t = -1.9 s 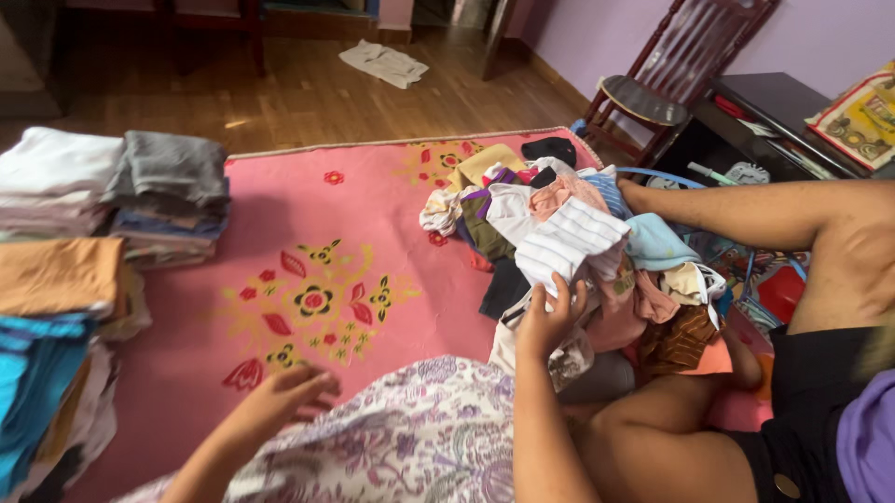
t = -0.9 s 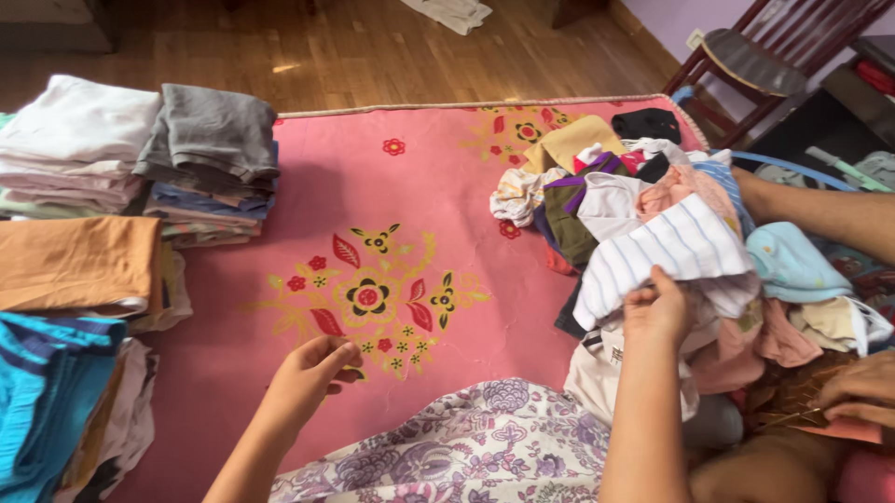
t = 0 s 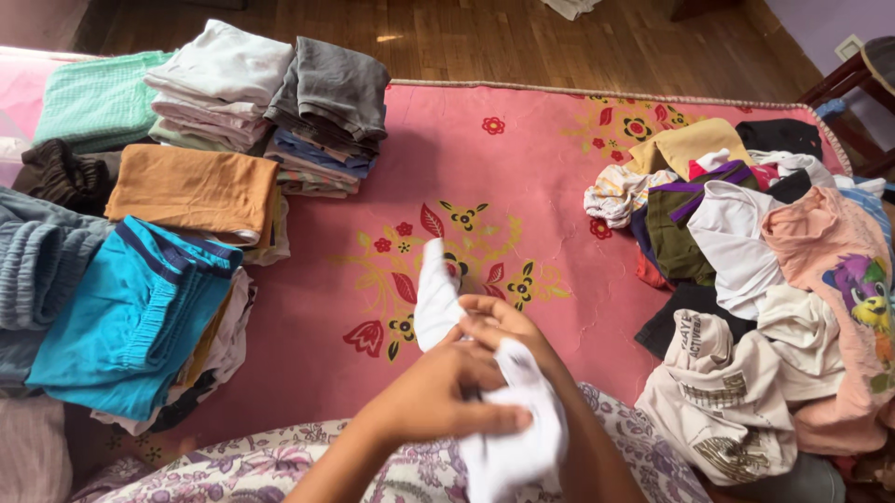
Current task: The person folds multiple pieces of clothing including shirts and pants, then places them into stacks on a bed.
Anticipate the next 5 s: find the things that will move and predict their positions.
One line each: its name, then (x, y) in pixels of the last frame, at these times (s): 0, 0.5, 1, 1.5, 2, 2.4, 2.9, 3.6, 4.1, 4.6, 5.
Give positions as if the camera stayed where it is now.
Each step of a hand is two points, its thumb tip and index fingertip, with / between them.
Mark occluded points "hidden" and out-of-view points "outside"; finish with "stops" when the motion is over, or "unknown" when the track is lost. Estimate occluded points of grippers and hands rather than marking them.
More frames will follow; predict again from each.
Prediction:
white striped sleeveless shirt: (489, 384) (419, 275) (418, 311) (450, 306) (450, 315) (447, 298) (486, 284) (517, 323) (473, 266) (471, 255) (470, 254)
left hand: (502, 403)/(506, 391) (359, 266)/(388, 255) (368, 274)/(405, 250) (387, 289)/(380, 287) (446, 307)/(451, 295) (315, 236)/(327, 238) (275, 245)/(293, 223) (266, 274)/(287, 248) (417, 173)/(392, 152) (429, 333)/(413, 333) (412, 335)/(403, 343)
right hand: (476, 310)/(460, 299) (445, 349)/(402, 303) (428, 338)/(446, 281) (467, 303)/(483, 276) (468, 315)/(470, 294) (589, 260)/(604, 259) (597, 327)/(672, 241) (695, 290)/(699, 250) (559, 176)/(568, 171) (477, 390)/(500, 332) (499, 362)/(503, 335)

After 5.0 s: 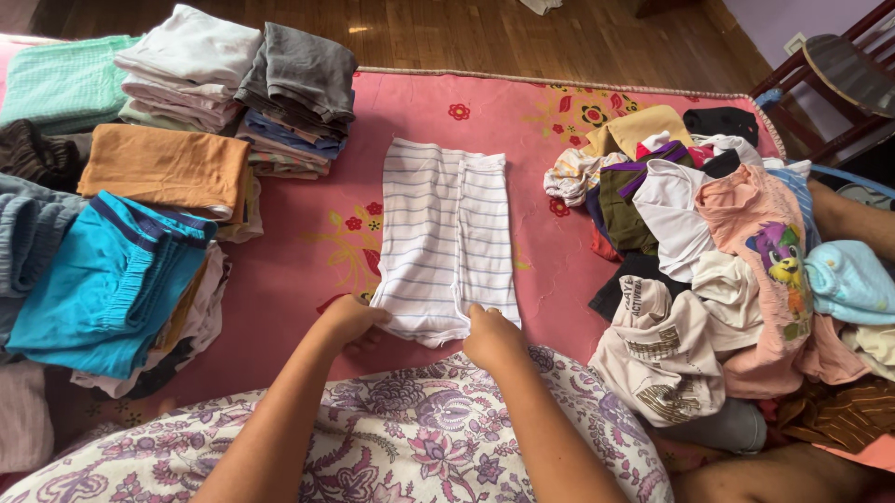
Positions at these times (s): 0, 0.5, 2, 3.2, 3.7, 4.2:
white striped sleeveless shirt: (445, 240) (457, 254) (441, 246) (450, 261) (435, 251) (431, 250)
left hand: (388, 317)/(380, 325) (385, 330)/(377, 338) (386, 188)/(341, 159) (358, 335)/(344, 338) (545, 232)/(516, 208) (456, 186)/(447, 182)
right hand: (472, 340)/(476, 316) (573, 298)/(569, 296) (533, 220)/(565, 201) (540, 319)/(550, 313) (505, 329)/(508, 302) (468, 327)/(467, 268)

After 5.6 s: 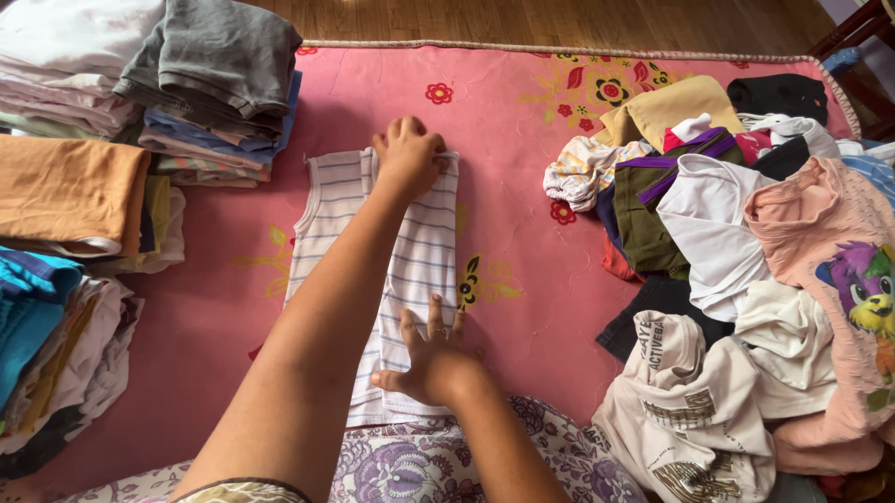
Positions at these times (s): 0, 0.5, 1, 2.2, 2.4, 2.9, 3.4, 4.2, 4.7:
white striped sleeveless shirt: (380, 279) (383, 293) (386, 284) (364, 315) (361, 333) (360, 325) (361, 310) (363, 320) (358, 301)
left hand: (444, 162)/(442, 152) (385, 196)/(370, 147) (369, 183)/(358, 155) (252, 337)/(231, 298) (238, 345)/(231, 334) (223, 298)/(224, 316) (218, 258)/(204, 264) (254, 299)/(237, 289) (213, 259)/(200, 258)
right hand: (371, 381)/(406, 309) (433, 362)/(484, 323) (459, 333)/(462, 325) (453, 384)/(460, 364) (506, 412)/(512, 401) (527, 333)/(531, 331) (510, 295)/(543, 284) (478, 316)/(480, 305) (512, 301)/(520, 267)

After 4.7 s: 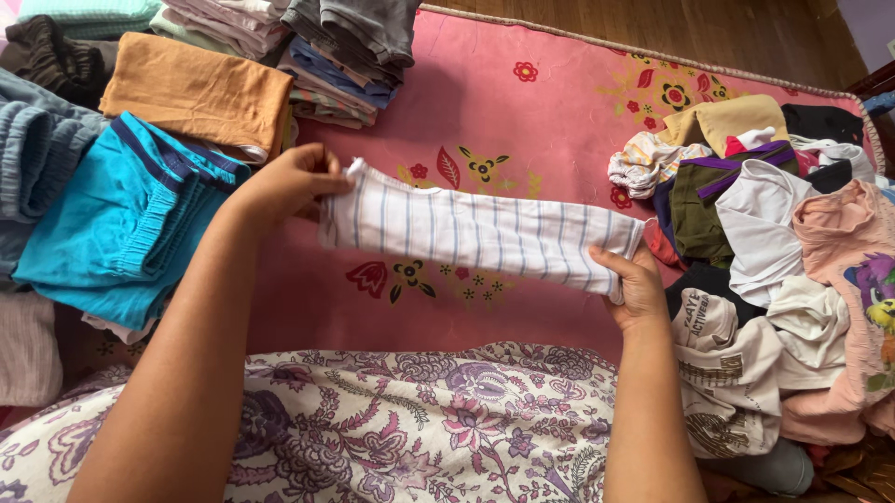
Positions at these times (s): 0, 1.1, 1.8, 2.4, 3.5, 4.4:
white striped sleeveless shirt: (478, 232) (478, 248) (356, 241) (481, 254) (516, 290) (460, 270)
left hand: (347, 182)/(332, 180) (455, 323)/(434, 236) (453, 292)/(424, 273) (499, 210)/(525, 216) (461, 275)/(505, 277) (407, 284)/(402, 291)
right hand: (597, 253)/(604, 227) (556, 239)/(555, 208) (479, 224)/(462, 218) (512, 270)/(551, 170) (607, 261)/(579, 240) (500, 259)/(500, 227)

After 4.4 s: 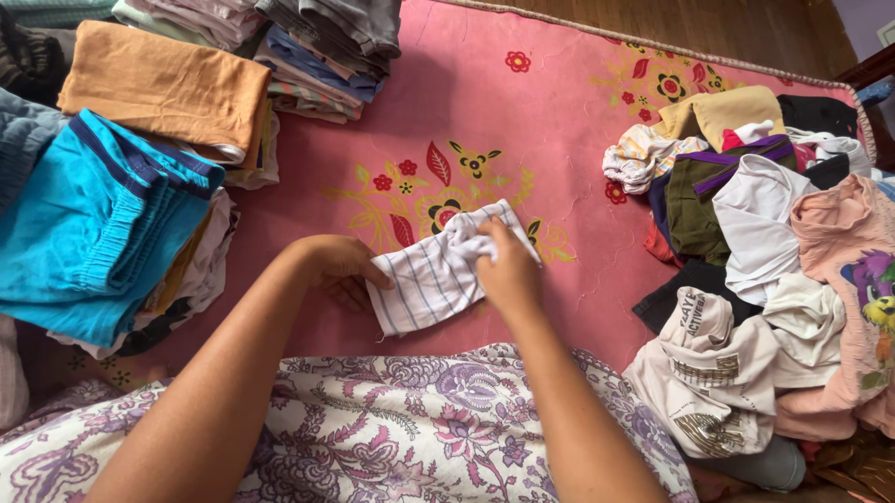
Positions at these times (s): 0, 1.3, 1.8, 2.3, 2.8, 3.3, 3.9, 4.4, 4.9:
white striped sleeveless shirt: (447, 271) (425, 250) (399, 249) (407, 252) (390, 257) (404, 248) (346, 243) (348, 243) (337, 243)
left hand: (391, 287)/(386, 293) (500, 346)/(487, 274) (484, 324)/(499, 279) (441, 369)/(420, 368) (386, 257)/(378, 262) (386, 218)/(356, 197) (348, 207)/(360, 211) (345, 212)/(332, 209) (331, 211)/(296, 193)
right hand: (490, 259)/(490, 226) (505, 249)/(510, 213) (409, 289)/(416, 238) (414, 280)/(436, 216) (409, 285)/(389, 225) (459, 263)/(491, 237) (344, 285)/(372, 215) (311, 360)/(309, 273) (319, 344)/(327, 270)

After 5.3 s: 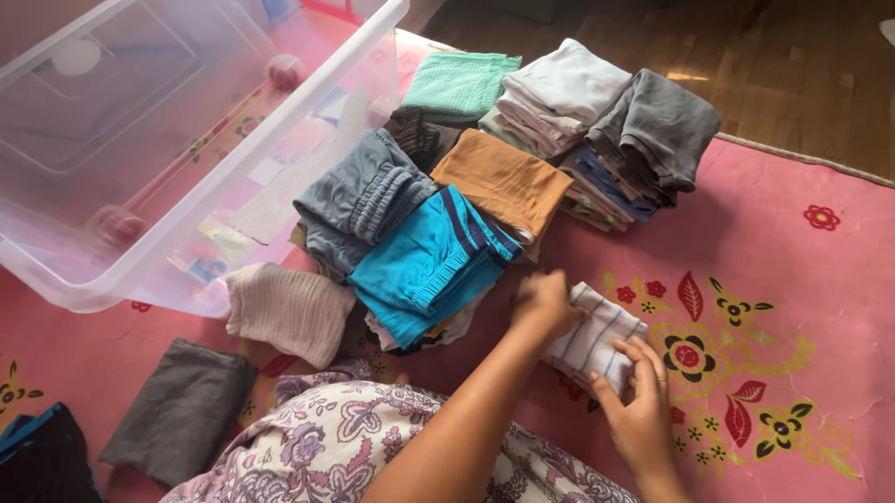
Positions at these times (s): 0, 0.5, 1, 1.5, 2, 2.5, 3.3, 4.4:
white striped sleeveless shirt: (594, 341) (582, 363) (629, 362) (651, 397) (596, 453) (555, 471) (307, 316) (260, 322)
left hand: (585, 317)/(558, 286) (571, 339)/(550, 306) (666, 328)/(708, 353) (651, 326)/(693, 367) (558, 444)/(572, 388) (510, 411)/(504, 372) (392, 323)/(402, 312) (498, 361)/(487, 353)
right hand: (596, 376)/(618, 346) (601, 368)/(598, 350) (658, 357)/(673, 327) (688, 397)/(684, 361) (625, 451)/(634, 387) (632, 436)/(621, 400) (325, 315)/(359, 283) (269, 373)/(278, 299)

